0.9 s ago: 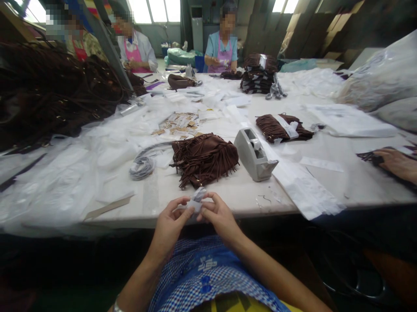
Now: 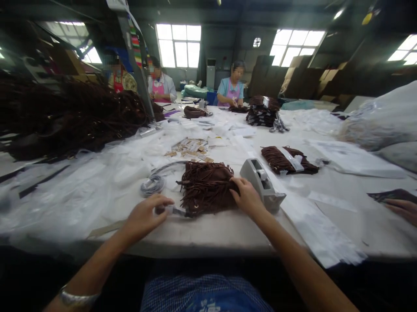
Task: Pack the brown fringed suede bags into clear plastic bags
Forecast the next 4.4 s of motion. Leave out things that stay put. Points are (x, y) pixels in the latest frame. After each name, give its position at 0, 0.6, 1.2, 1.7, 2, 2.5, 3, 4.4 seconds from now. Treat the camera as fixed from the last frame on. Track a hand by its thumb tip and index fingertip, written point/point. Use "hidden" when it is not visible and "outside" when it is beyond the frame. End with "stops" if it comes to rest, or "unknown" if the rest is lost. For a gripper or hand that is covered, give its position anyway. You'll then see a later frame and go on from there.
brown fringed suede bag: (207, 186) (192, 205) (198, 188) (191, 196) (195, 190) (192, 196) (195, 210) (208, 205)
left hand: (168, 208)/(174, 203) (177, 240)/(171, 220) (183, 195)/(182, 185) (178, 206)/(172, 201) (176, 192)/(169, 185) (192, 206)/(185, 200) (192, 242)/(185, 229) (198, 234)/(206, 224)
right hand: (231, 190)/(228, 181) (225, 212)/(221, 195) (219, 185)/(220, 180) (214, 190)/(218, 185) (217, 191)/(219, 188) (215, 201)/(217, 197) (222, 212)/(224, 205) (215, 230)/(209, 218)

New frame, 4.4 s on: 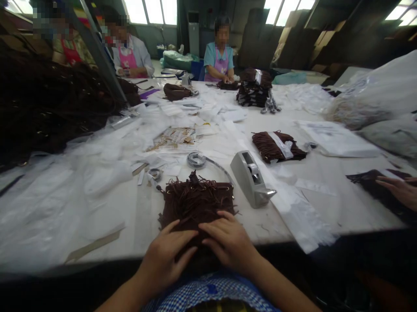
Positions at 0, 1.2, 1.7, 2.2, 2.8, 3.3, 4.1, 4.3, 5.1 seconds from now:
brown fringed suede bag: (197, 212) (196, 221) (195, 217) (195, 217) (198, 213) (193, 207) (195, 232) (197, 238) (194, 241)
white tissue paper sheet: hidden hidden hidden hidden hidden hidden (208, 218) (198, 220) (192, 227)
left hand: (189, 247)/(197, 234) (145, 211)/(147, 212) (198, 182)/(197, 175) (189, 203)/(192, 201) (199, 197)/(199, 198) (198, 201)/(198, 197) (196, 196)/(196, 201) (202, 207)/(201, 209) (176, 218)/(174, 218)
right hand: (206, 242)/(199, 229) (247, 202)/(244, 202) (201, 214)/(195, 211) (202, 200)/(198, 205) (216, 166)/(215, 169) (220, 139)/(223, 136) (211, 210)/(209, 213) (199, 209)/(194, 211) (195, 214)/(190, 215)

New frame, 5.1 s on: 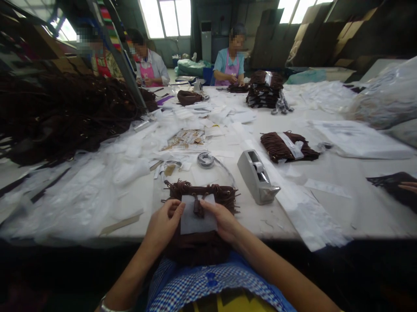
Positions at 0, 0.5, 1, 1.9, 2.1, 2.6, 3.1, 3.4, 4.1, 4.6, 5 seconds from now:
white tissue paper sheet: (198, 214) (196, 212) (192, 213) (197, 203) (198, 205) (192, 214) (191, 215) (191, 215) (190, 215) (190, 215) (188, 218)
left hand: (185, 205)/(183, 206) (195, 201)/(194, 202) (193, 205)/(193, 203) (194, 214)/(199, 199) (194, 218)/(198, 199) (195, 212)/(192, 206) (196, 217)/(190, 207) (196, 217)/(190, 207) (195, 214)/(190, 207) (194, 218)/(190, 209) (190, 218)/(189, 209)
right hand: (201, 202)/(196, 204) (204, 203)/(198, 204) (195, 210)/(194, 211) (196, 208)/(196, 216) (199, 206)/(194, 214) (198, 203)/(196, 216) (268, 178)/(269, 175) (273, 175)/(267, 178) (275, 195)/(273, 199) (193, 203)/(197, 213) (193, 206)/(202, 220)

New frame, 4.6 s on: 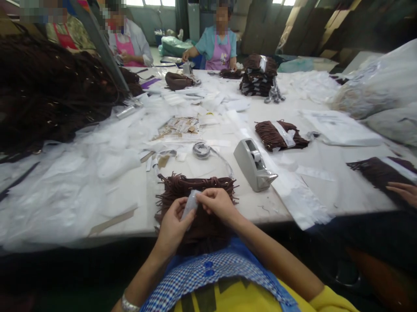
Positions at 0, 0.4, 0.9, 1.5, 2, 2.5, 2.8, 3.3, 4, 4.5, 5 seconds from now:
left hand: (196, 209)/(190, 200) (192, 210)/(189, 201) (191, 207)/(190, 199) (195, 207)/(189, 199) (196, 207)/(187, 198) (195, 208)/(187, 199) (195, 208)/(188, 199) (194, 211)/(188, 200) (191, 211)/(186, 199) (188, 207)/(186, 197) (193, 191)/(195, 188)
right hand: (194, 194)/(199, 204) (193, 198)/(204, 211) (205, 200)/(210, 209) (217, 189)/(218, 172) (272, 165)/(266, 171) (275, 182)/(272, 185) (269, 182)/(270, 185) (205, 205)/(207, 211) (208, 199)/(215, 203) (205, 203)/(204, 188) (213, 183)/(215, 183)

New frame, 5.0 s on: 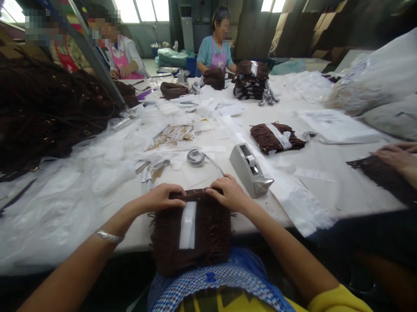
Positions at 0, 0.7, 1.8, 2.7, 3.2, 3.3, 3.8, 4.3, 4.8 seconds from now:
brown fringed suede bag: (192, 230) (189, 211) (189, 197) (190, 210) (191, 214) (191, 214) (192, 210) (188, 203) (191, 196)
white tissue paper sheet: (188, 225) (180, 176) hidden hidden (183, 171) stops
left hand: (186, 202)/(189, 198) (174, 182)/(175, 175) (178, 205)/(172, 198) (201, 179)/(198, 195) (214, 207)/(202, 203) (211, 193)/(199, 206) (207, 184)/(204, 179) (176, 235)/(169, 229) (183, 228)/(190, 217)
right hand: (207, 192)/(209, 191) (208, 177)/(207, 170) (210, 194)/(217, 179) (213, 204)/(214, 189) (221, 202)/(214, 207) (221, 200)/(213, 206) (214, 215)/(219, 197) (210, 205)/(212, 196) (214, 198)/(215, 191)

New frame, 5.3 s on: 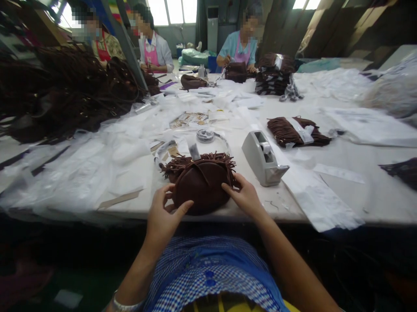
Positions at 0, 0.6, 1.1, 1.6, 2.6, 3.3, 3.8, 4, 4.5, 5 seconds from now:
left hand: (189, 199)/(176, 187) (181, 197)/(178, 194) (197, 195)/(203, 189) (189, 202)/(202, 193) (184, 223)/(198, 210) (177, 178)/(180, 183) (172, 187)/(174, 193) (175, 191)/(177, 189) (179, 180)/(177, 166) (205, 187)/(203, 171)
right hand: (223, 185)/(224, 177) (229, 191)/(227, 188) (232, 190)/(228, 184) (222, 193)/(209, 190) (190, 186)/(182, 170) (190, 187)/(184, 172) (189, 188)/(184, 173) (190, 187)/(184, 174) (186, 189)/(184, 175) (238, 180)/(232, 181)

